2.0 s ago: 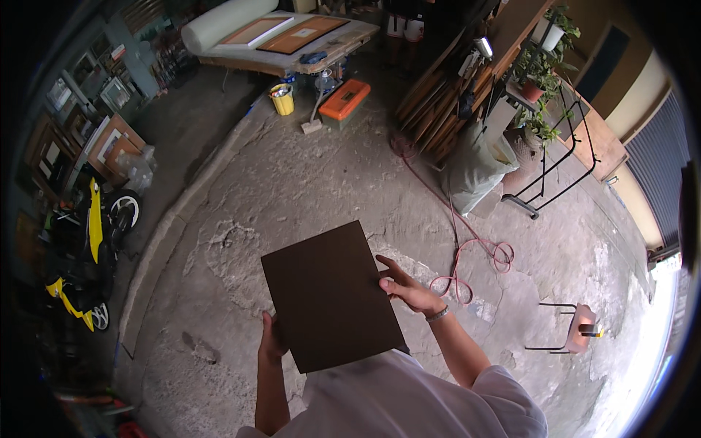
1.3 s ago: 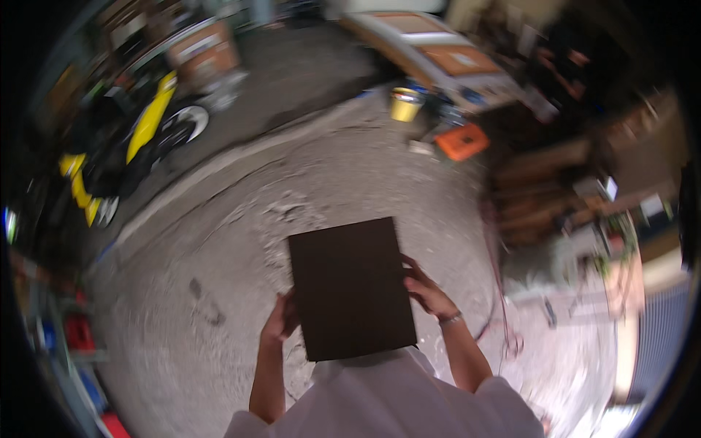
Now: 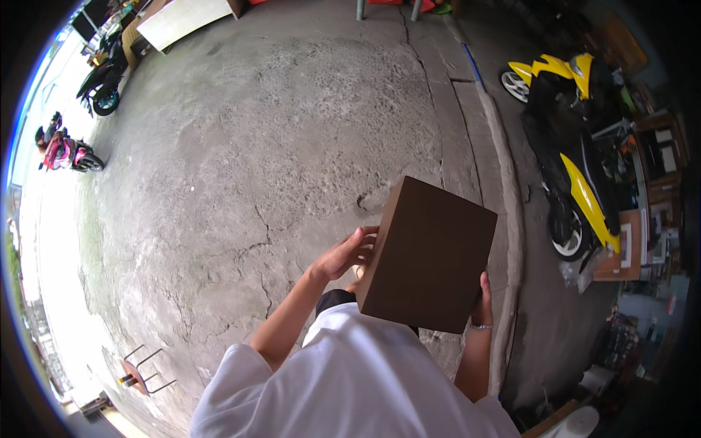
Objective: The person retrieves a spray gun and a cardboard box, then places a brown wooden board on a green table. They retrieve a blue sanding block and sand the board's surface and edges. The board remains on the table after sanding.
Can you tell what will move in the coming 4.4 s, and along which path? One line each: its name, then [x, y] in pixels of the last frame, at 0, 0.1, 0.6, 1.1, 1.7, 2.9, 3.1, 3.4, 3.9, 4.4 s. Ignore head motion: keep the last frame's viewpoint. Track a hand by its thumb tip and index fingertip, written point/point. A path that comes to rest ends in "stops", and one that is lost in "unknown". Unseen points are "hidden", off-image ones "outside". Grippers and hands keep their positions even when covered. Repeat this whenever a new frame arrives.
dark brown wooden box panel: [429, 256] [427, 229] [407, 55] outside outside outside outside outside outside outside
left hand: [358, 228]/[382, 230] [353, 203]/[379, 208] [327, 39]/[371, 56] outside outside outside outside outside outside outside
right hand: [486, 274]/[463, 265] [489, 249]/[465, 243] [484, 91]/[458, 87] outside outside outside outside outside outside outside

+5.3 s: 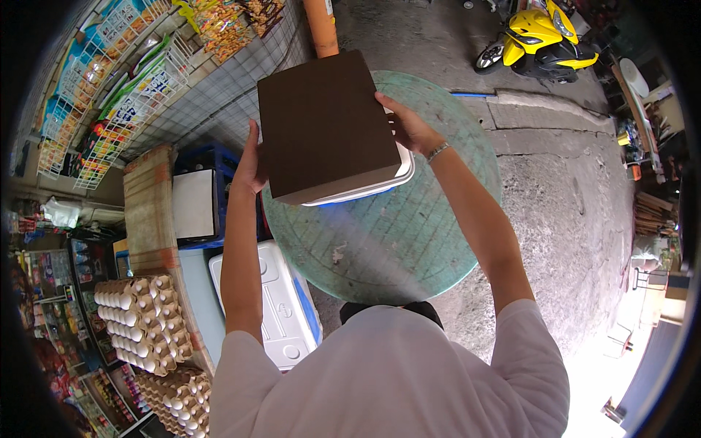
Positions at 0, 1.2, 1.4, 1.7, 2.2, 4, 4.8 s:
left hand: [248, 121]/[286, 134] [243, 127]/[281, 140] [230, 178]/[258, 175] [301, 291]/[312, 291] [458, 313]/[447, 318] [629, 286]/[626, 285] [621, 315]/[619, 314]
right hand: [380, 92]/[369, 107] [427, 93]/[402, 104] [481, 158]/[460, 153] [495, 296]/[489, 297] [521, 321]/[516, 320] [594, 343]/[591, 343] [619, 359]/[616, 363]

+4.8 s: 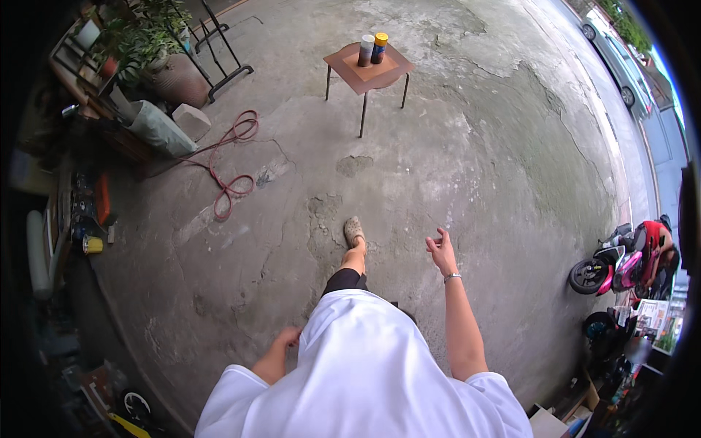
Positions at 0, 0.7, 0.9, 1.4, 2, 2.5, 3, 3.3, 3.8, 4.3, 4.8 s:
spray can with gray cap: [365, 50] [365, 50] [365, 50] [337, 100] [377, 326] [390, 321] [383, 429] outside outside outside outside
spray can with yellow cap: [379, 48] [379, 48] [379, 48] [391, 59] [311, 132] [200, 345] outside [258, 435] outside outside outside
left hand: [303, 328]/[301, 334] [355, 91]/[339, 83] [368, 70]/[351, 59] [351, 104]/[335, 106] [376, 306]/[381, 326] [379, 304]/[399, 308] [372, 417]/[386, 415] outside outside outside outside
right hand: [426, 236]/[436, 228] [388, 69]/[399, 59] [382, 67]/[387, 60] [392, 77]/[393, 72] [325, 142]/[310, 124] [216, 334]/[202, 329] outside [267, 417]/[252, 416] outside outside outside

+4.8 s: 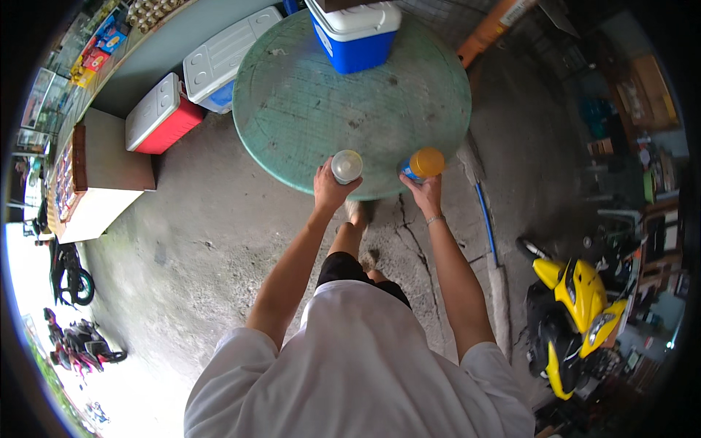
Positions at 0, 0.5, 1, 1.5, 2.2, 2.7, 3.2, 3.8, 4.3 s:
dark brown wooden box panel: [348, 4] [348, 4] [348, 4] outside outside outside [398, 54] [392, 78] [387, 91]
spray can with gray cap: [345, 168] [372, 104] [372, 90] [372, 90] [372, 90] hidden hidden hidden hidden
spray can with yellow cap: [423, 166] [393, 86] [393, 79] [393, 79] [393, 79] hidden hidden hidden hidden
left hand: [359, 181]/[342, 161] [379, 133]/[365, 106] [269, 23]/[284, 25] outside outside outside/[304, 4] [326, 81]/[332, 96] [324, 109]/[338, 110] [324, 118]/[341, 118]
right hand: [401, 176]/[413, 166] [389, 130]/[393, 107] outside/[421, 1] outside outside outside [465, 41]/[440, 54] [447, 69]/[424, 72] [441, 85]/[421, 88]

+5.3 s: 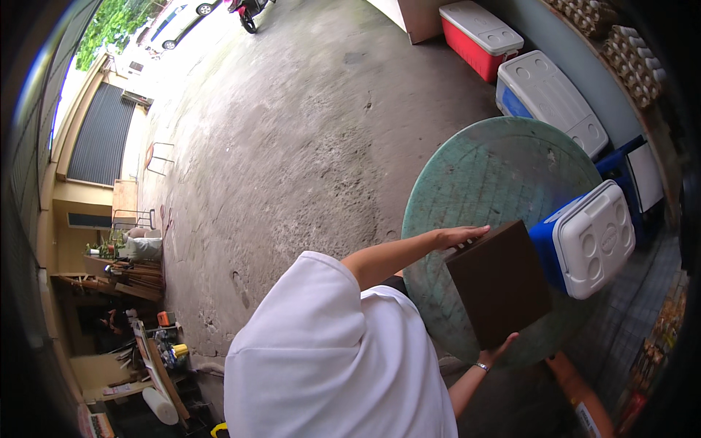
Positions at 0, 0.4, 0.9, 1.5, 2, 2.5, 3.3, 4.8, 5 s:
left hand: [487, 226]/[485, 241] [487, 219]/[485, 242] [486, 218]/[484, 244] [418, 217]/[422, 228] [386, 270]/[379, 270] [352, 300]/[346, 300] [346, 362]/[340, 360] [375, 411]/[371, 408] [391, 410]/[389, 408]
right hand: [518, 336]/[505, 319] [526, 335]/[514, 316] [511, 324]/[524, 316] [507, 337]/[500, 324] [456, 373]/[451, 371] [375, 390]/[370, 390] [412, 423]/[409, 420] [462, 421]/[458, 419] [461, 421]/[458, 419]

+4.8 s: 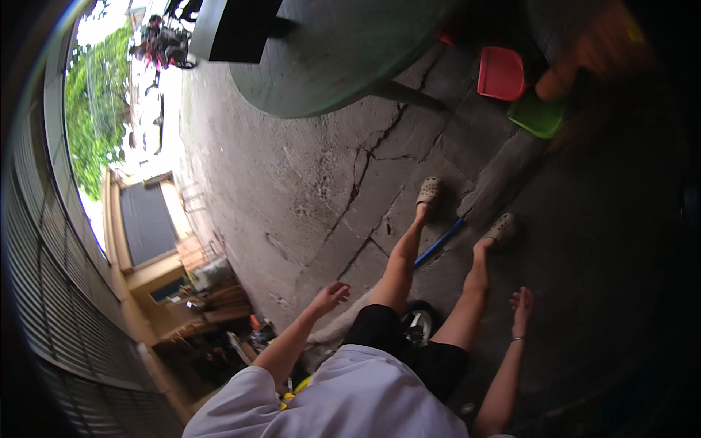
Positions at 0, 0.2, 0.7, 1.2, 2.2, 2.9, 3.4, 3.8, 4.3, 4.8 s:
left hand: [347, 287]/[350, 288] [364, 280]/[367, 279] [350, 289]/[356, 292] [346, 285]/[354, 287] [309, 253]/[317, 256] [267, 171]/[273, 175] [254, 69]/[270, 70] [255, 75]/[272, 80] [249, 78]/[263, 83] [244, 76]/[256, 81]
right hand: [524, 288]/[520, 288] [519, 287]/[517, 286] [470, 269]/[475, 271] [364, 240]/[374, 238] [411, 242]/[419, 246] [375, 178]/[384, 185] [309, 172]/[334, 171] [275, 143]/[289, 148] [259, 124]/[275, 136] [253, 116]/[268, 120]

